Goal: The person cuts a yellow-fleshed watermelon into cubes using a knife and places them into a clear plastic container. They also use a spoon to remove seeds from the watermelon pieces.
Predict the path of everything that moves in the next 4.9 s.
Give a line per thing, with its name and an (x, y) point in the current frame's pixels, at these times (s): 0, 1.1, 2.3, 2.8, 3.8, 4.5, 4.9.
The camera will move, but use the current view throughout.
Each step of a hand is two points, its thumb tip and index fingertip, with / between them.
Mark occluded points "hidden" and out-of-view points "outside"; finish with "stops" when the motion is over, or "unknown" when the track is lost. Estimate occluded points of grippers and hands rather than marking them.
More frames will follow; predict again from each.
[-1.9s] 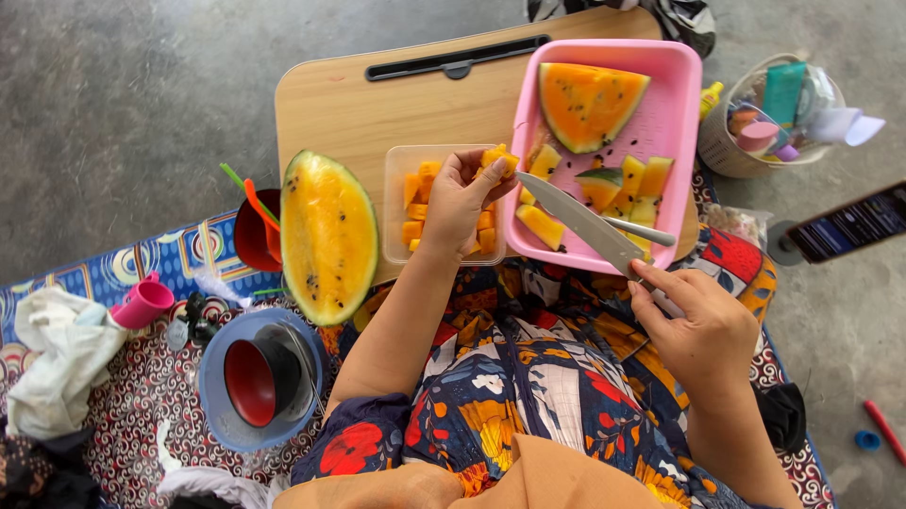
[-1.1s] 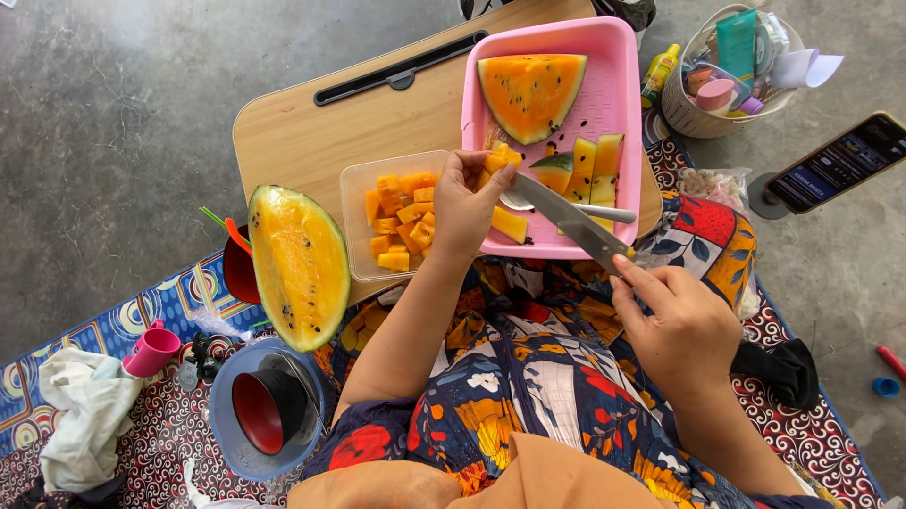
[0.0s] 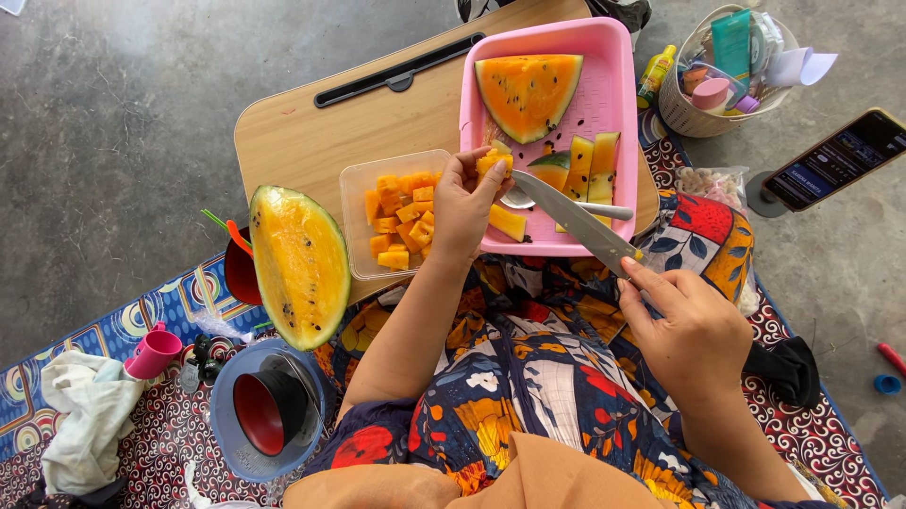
kitchen knife: (589, 230) (591, 231) (581, 225) (546, 232) (605, 191) (613, 189) (605, 184)
small watermelon piece with green rind: (551, 168) (551, 168) (551, 168) (551, 168) (551, 168) (530, 165) (516, 162)
left hand: (498, 163)/(494, 151) (500, 161)/(498, 156) (408, 176)/(411, 170) (402, 221)/(380, 173) (464, 197)/(454, 159) (554, 199)/(573, 165) (507, 159)/(514, 140)
right hand: (624, 285)/(626, 263) (627, 286)/(631, 262) (617, 271)/(623, 250) (582, 276)/(586, 255) (640, 244)/(643, 233) (648, 248)/(651, 235) (636, 244)/(636, 228)

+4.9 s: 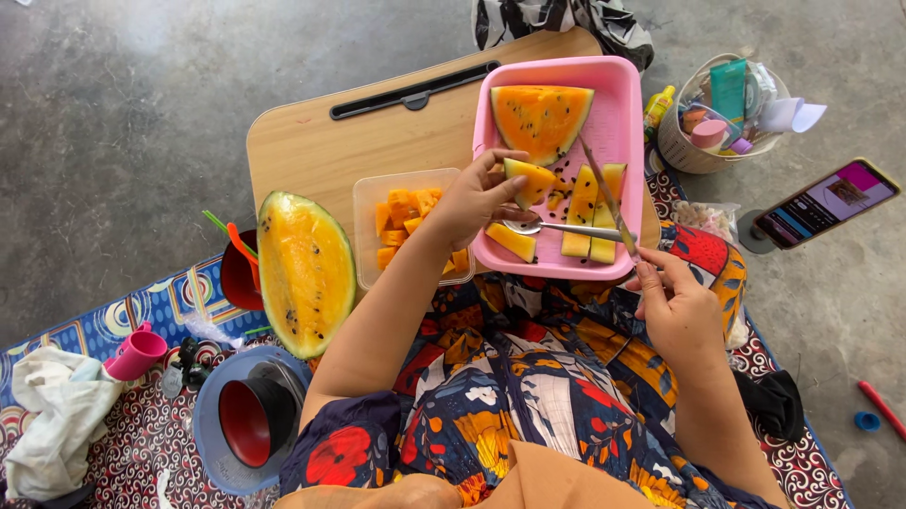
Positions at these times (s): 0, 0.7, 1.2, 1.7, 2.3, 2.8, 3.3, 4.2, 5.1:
kitchen knife: (613, 208) (584, 191) (546, 220) (437, 230) (386, 239) (436, 199) (517, 184) (487, 213) (576, 241)
small watermelon piece with green rind: (529, 181) (532, 184) (530, 186) (439, 216) (393, 233) (385, 216) (439, 210) (531, 199) (531, 199)
rindless yellow watermelon piece: hidden hidden hidden hidden hidden hidden hidden (403, 211) (495, 183)
left hand: (523, 177)/(529, 159) (523, 202)/(511, 171) (530, 216)/(513, 193) (445, 241)/(419, 229) (396, 255)/(368, 246) (390, 234)/(364, 215) (486, 227)/(472, 189) (413, 230)/(403, 204) (510, 199)/(503, 175)
right hand: (640, 266)/(639, 252) (611, 261)/(612, 238) (587, 280)/(585, 258) (494, 283)/(489, 266) (427, 268)/(421, 253) (480, 240)/(473, 228) (552, 238)/(543, 225) (523, 261)/(524, 241) (606, 288)/(610, 269)

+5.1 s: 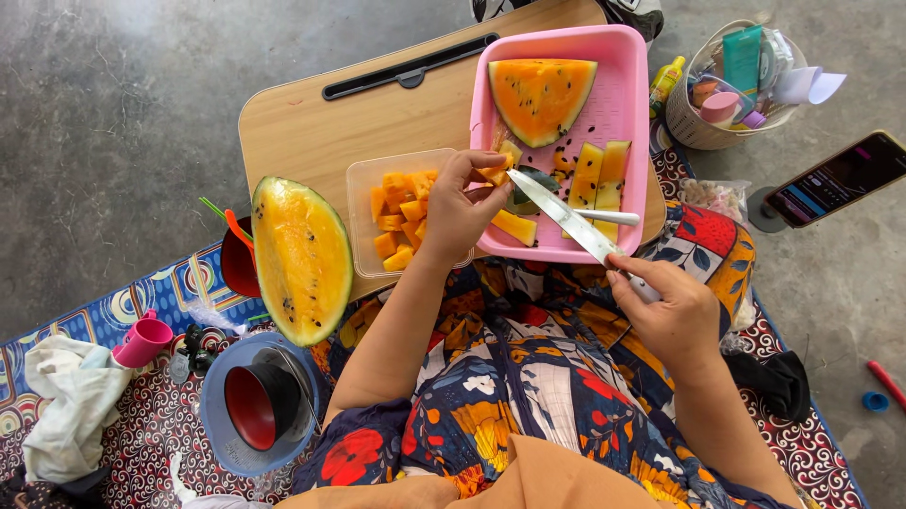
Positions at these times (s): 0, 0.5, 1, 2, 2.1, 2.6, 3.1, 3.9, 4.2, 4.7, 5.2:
kitchen knife: (579, 229) (592, 227) (576, 235) (551, 238) (557, 239) (601, 240) (508, 200) (396, 201) (410, 194) (467, 150) (608, 142)
rindless yellow watermelon piece: (494, 170) (492, 175) (496, 176) (470, 176) (476, 176) (480, 177) (442, 195) (410, 204) (388, 214) hidden hidden
left hand: (509, 186)/(502, 162) (513, 192)/(506, 165) (505, 190)/(501, 163) (462, 172)/(470, 158) (471, 174)/(478, 159) (492, 188)/(481, 154) (449, 212)/(437, 175) (410, 219)/(403, 189) (405, 221)/(387, 196) (390, 212)/(376, 181) (535, 148)/(514, 93)
right hand: (611, 277)/(614, 257) (624, 278)/(627, 258) (623, 285)/(610, 270) (592, 284)/(592, 263) (597, 285)/(597, 264) (629, 277)/(626, 262) (551, 255)/(540, 223) (446, 253)/(430, 219) (451, 236)/(440, 208) (508, 204)/(514, 173) (616, 209)/(626, 175)

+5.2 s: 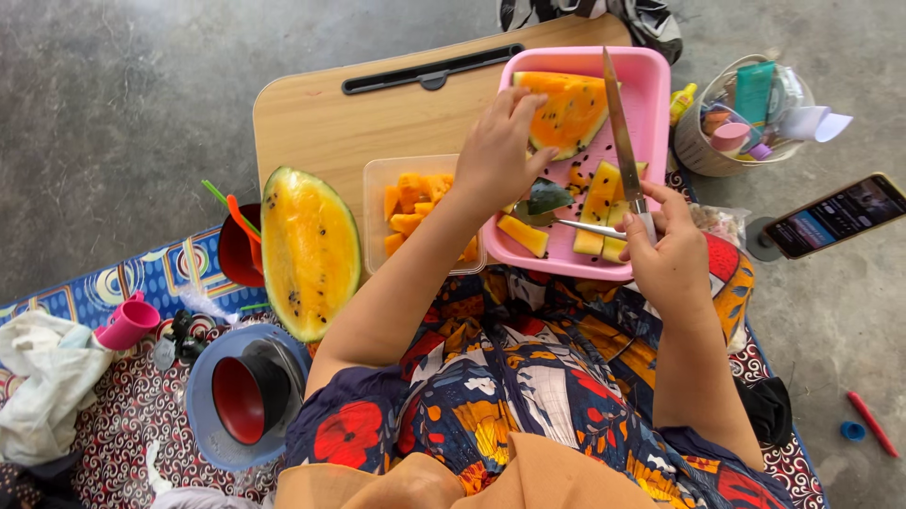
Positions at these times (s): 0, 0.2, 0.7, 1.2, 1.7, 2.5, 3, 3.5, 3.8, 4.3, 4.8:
kitchen knife: (626, 153) (643, 152) (614, 230) (645, 214) (650, 201) (650, 162) (648, 175) (625, 155) (634, 143) (623, 150) (626, 150)
large triangular watermelon wedge: (565, 112) (577, 114) (579, 123) (579, 118) (588, 129) (589, 135) (592, 135) (595, 131) (598, 127) (583, 130) (577, 129)
left hand: (553, 153)/(537, 97) (581, 150)/(573, 56) (552, 160)/(551, 91) (562, 170)/(566, 79) (571, 176)/(580, 86) (575, 173)/(560, 121) (579, 181)/(558, 123) (581, 175)/(561, 117) (587, 172)/(562, 106) (581, 171)/(552, 113) (581, 168)/(549, 114)
right hand: (629, 218)/(640, 187) (646, 222)/(657, 192) (630, 286)/(635, 259) (650, 270)/(654, 242) (660, 251)/(655, 222) (664, 230)/(673, 183) (655, 226)/(656, 182) (661, 213)/(674, 207) (672, 185)/(686, 189) (650, 175)/(659, 175) (642, 181)/(655, 181)

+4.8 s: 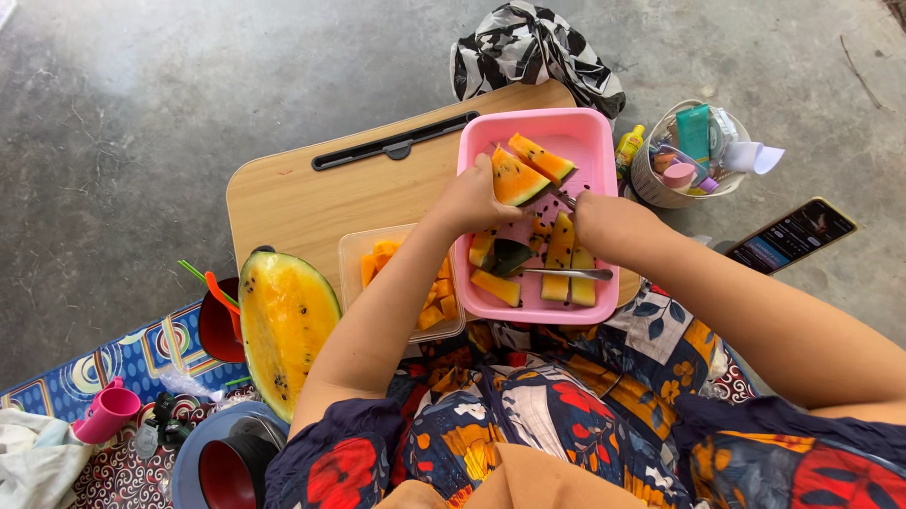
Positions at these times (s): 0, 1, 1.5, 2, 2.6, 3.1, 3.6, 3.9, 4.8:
kitchen knife: (561, 195) (569, 185) (558, 189) (560, 211) (558, 211) (552, 205) (550, 190) (560, 185) (557, 218)
large triangular watermelon wedge: (515, 180) (523, 197) (524, 192) (525, 190) (533, 191) (532, 188) (527, 179) (535, 177) (519, 195)
thin watermelon slice: (542, 158) (588, 163) (566, 190) stops
left hand: (522, 216)/(487, 169) (502, 235)/(504, 164) (515, 236)/(493, 190) (519, 233)/(493, 190) (515, 224)/(500, 187) (527, 222)/(502, 186) (525, 214)/(497, 188) (533, 211)/(503, 191) (530, 227)/(493, 193)
right hand: (578, 221)/(591, 220) (593, 213)/(605, 221) (589, 234)/(611, 232) (592, 259)/(618, 254) (579, 241)/(590, 240) (565, 231)/(582, 240) (570, 228)/(591, 232) (584, 232)/(611, 244) (590, 258)/(613, 266)

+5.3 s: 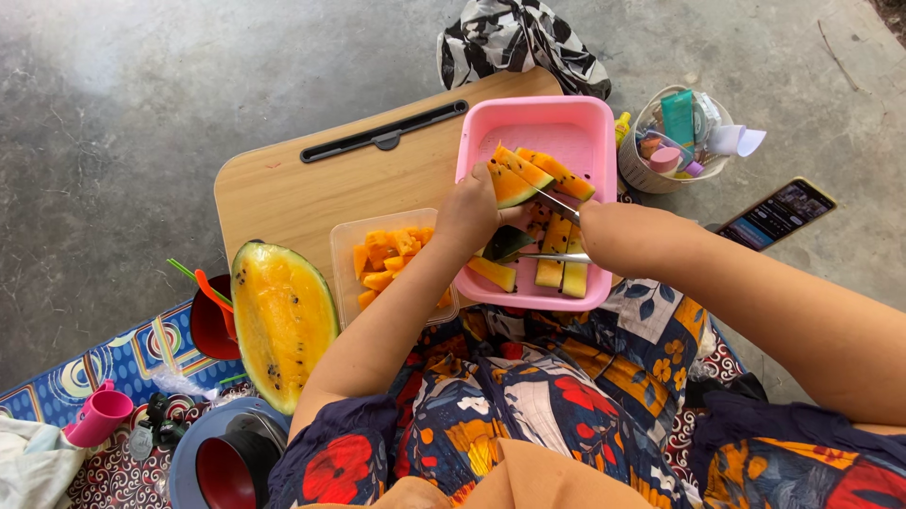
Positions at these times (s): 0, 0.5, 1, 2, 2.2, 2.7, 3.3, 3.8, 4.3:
kitchen knife: (558, 202) (543, 204) (551, 196) (543, 189) (539, 189) (536, 177) (519, 171) (535, 171) (558, 161)
large triangular watermelon wedge: (514, 178) (515, 180) (508, 176) (490, 167) (486, 165) (491, 165) (492, 172) (487, 177) (499, 180)
thin watermelon slice: hidden (524, 170) (524, 160) (505, 145) (505, 145) (515, 141) (514, 147) (521, 151) (521, 151)
left hand: (527, 211)/(485, 176) (519, 211)/(490, 172) (518, 203)/(482, 159) (501, 190)/(467, 150) (501, 188)/(461, 150) (503, 194)/(467, 151) (509, 171)/(462, 154) (505, 188)/(464, 155) (511, 213)/(485, 147)
right hand: (588, 237)/(600, 234) (561, 231)/(571, 237) (555, 220)/(573, 231) (574, 226)/(582, 208) (576, 208)/(580, 207) (547, 202)/(561, 200) (544, 199)/(557, 198) (569, 203)/(579, 200) (580, 215)/(600, 222)

